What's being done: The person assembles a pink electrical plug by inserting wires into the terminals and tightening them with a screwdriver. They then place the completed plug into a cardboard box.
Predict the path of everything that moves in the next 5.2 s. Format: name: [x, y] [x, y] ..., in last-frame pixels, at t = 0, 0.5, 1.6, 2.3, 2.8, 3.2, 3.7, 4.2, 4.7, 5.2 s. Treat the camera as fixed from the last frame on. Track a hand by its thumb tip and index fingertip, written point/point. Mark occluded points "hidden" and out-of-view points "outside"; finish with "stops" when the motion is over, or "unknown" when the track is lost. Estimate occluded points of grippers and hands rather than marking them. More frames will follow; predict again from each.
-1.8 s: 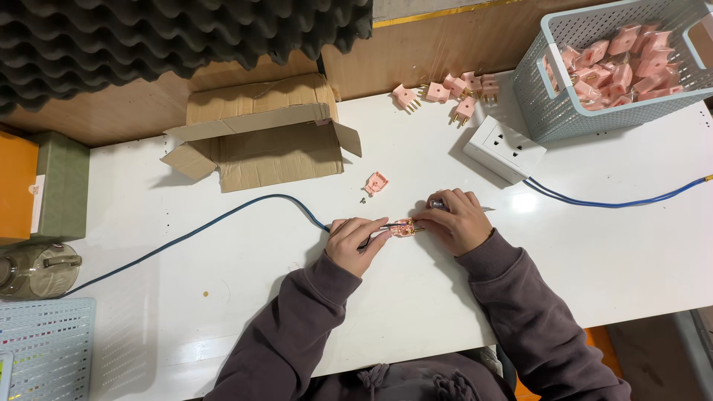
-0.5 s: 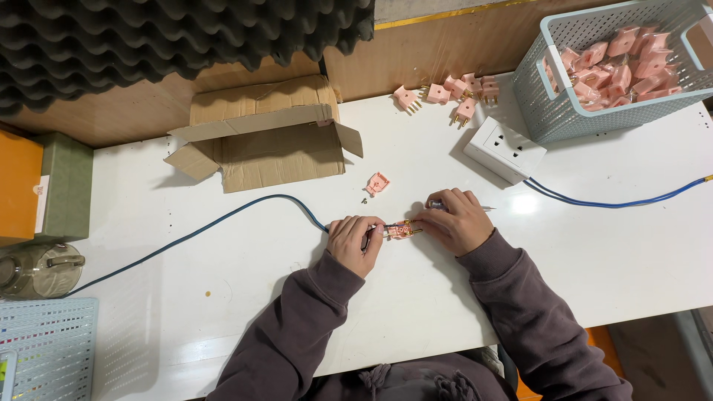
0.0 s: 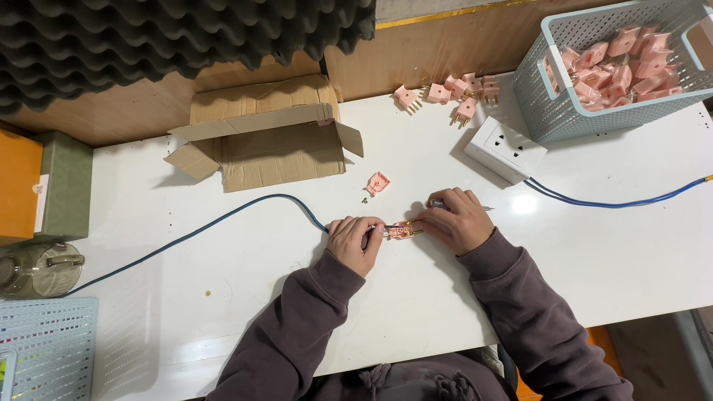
left hand: [383, 228]/[381, 229] [381, 228]/[381, 228] [379, 227]/[379, 227] [381, 227]/[381, 228] [380, 226]/[379, 227] [382, 227]/[378, 232] [404, 232]/[401, 226] [403, 232]/[403, 231] [399, 231]/[400, 230] [401, 226]/[402, 227]

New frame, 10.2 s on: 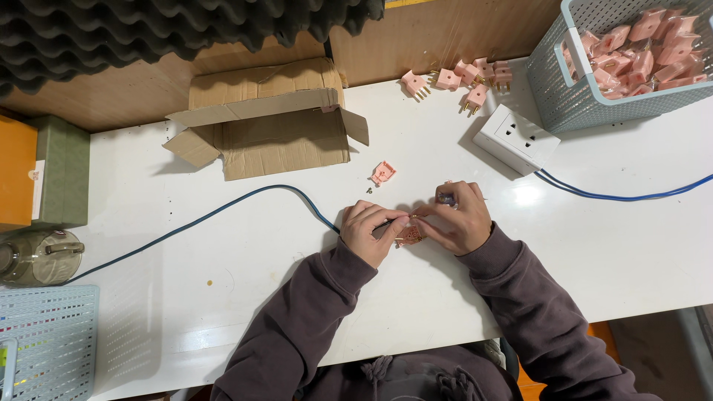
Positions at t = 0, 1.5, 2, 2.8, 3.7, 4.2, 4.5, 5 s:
dark blue cable with stripped wires: [277, 186] [273, 189] [268, 188] [261, 189] [255, 192] [264, 187] [271, 186] [275, 187]
brass plug pin: [417, 216] [422, 213] [422, 213] [423, 213] [434, 213] [428, 216] stops
left hand: [407, 221]/[404, 217] [406, 221]/[406, 218] [405, 219]/[403, 218] [400, 216]/[398, 212] [399, 221]/[398, 215] [388, 211]/[382, 198] [388, 212]/[384, 206] [400, 220]/[386, 200]
right hand: [415, 220]/[419, 211] [422, 215]/[423, 211] [419, 214]/[415, 209] [413, 217]/[410, 210] [422, 214]/[426, 206] [419, 203]/[416, 195] [429, 221]/[427, 211] [432, 233]/[433, 224]

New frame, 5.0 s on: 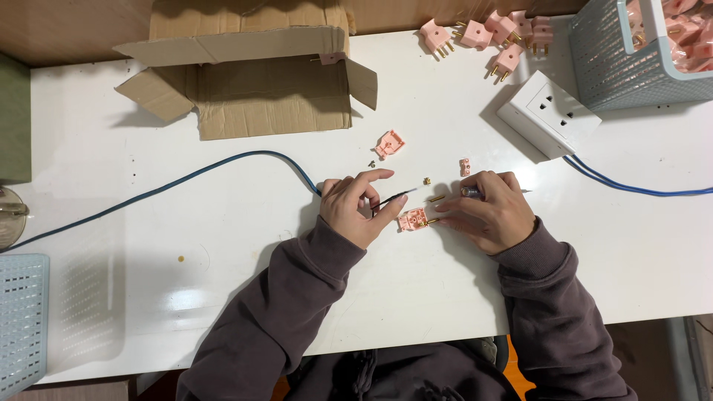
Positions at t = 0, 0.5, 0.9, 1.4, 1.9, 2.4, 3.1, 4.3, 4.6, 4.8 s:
open pink plug body: [413, 221] [412, 220] [412, 222] [413, 230] [429, 233] stops
clear-handled screwdriver: [474, 192] [467, 197] [470, 196] [488, 181] [486, 171] [513, 165] [516, 190] [533, 192] [550, 182] [491, 155]
brass plug pin: [437, 199] [437, 199] [437, 199] [437, 199] [446, 189] [459, 176] [444, 200] [446, 225] [436, 229] [434, 227]
small brass screw terminal: [427, 180] [427, 180] [427, 180] [427, 180] [427, 180] [438, 179] [442, 200] [448, 228] [436, 232] [434, 230]
left hand: [406, 203]/[391, 178] [398, 197]/[381, 165] [405, 197]/[381, 162] [422, 243]/[409, 223] [425, 202]/[412, 198] [433, 182]/[429, 178] [436, 198]/[438, 190] [447, 232]/[451, 224] [433, 234]/[435, 230] [431, 230]/[430, 226]
right hand: [441, 219]/[443, 209] [436, 222]/[436, 214] [438, 227]/[438, 211] [451, 205]/[454, 191] [457, 195]/[463, 187] [475, 179]/[481, 175] [474, 198]/[474, 198] [517, 194]/[534, 161] [555, 187]/[571, 169] [510, 178]/[524, 177]

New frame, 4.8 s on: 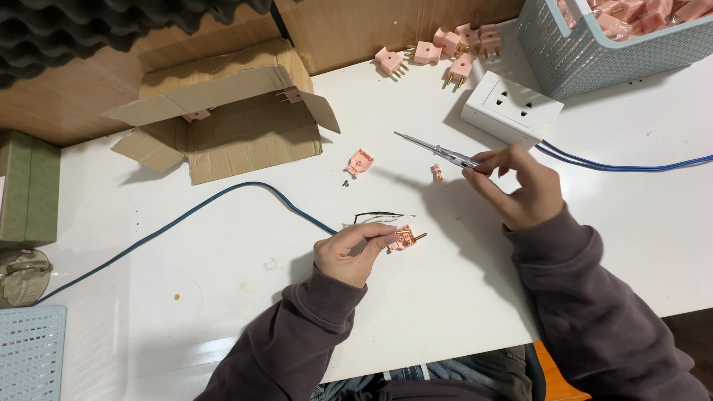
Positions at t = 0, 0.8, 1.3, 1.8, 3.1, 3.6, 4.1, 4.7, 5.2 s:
clear-handled screwdriver: [446, 154] [443, 162] [442, 159] [442, 159] [442, 159] [442, 159] [442, 159] [442, 159] [455, 141]
left hand: [394, 234]/[391, 231] [401, 239]/[399, 235] [397, 238]/[393, 220] [397, 239]/[388, 211] [403, 248]/[399, 231] [403, 247]/[399, 229] [403, 248]/[402, 233] [403, 250]/[395, 222] [409, 253]/[395, 223]
right hand: [469, 173]/[482, 169] [459, 177]/[466, 158] [404, 245]/[400, 232] [417, 228]/[412, 224] [416, 226]/[417, 228] [416, 227]/[416, 226] [416, 227]/[416, 227] [461, 166]/[465, 152] [471, 153]/[483, 138]

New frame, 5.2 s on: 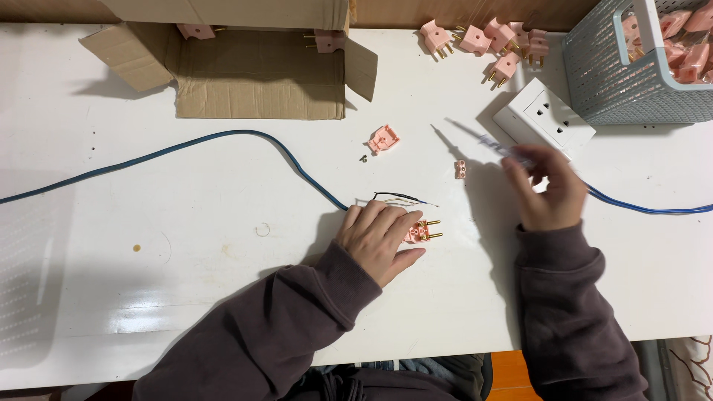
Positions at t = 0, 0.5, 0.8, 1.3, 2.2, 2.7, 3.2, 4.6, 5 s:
clear-handled screwdriver: [490, 144] [484, 210] [478, 216] [472, 220] [451, 222] [439, 221] [450, 224] [456, 219] [444, 220]
left hand: [423, 248]/[419, 215] [425, 234]/[406, 230] [428, 236]/[402, 234] [429, 241]/[414, 225] stops
right hand: [504, 159]/[520, 148] [509, 213]/[500, 197] [489, 221]/[502, 206] [479, 227]/[492, 210] [455, 238]/[460, 205] [450, 238]/[436, 217] [449, 233]/[467, 214] [456, 222]/[478, 208] [467, 221]/[446, 209]

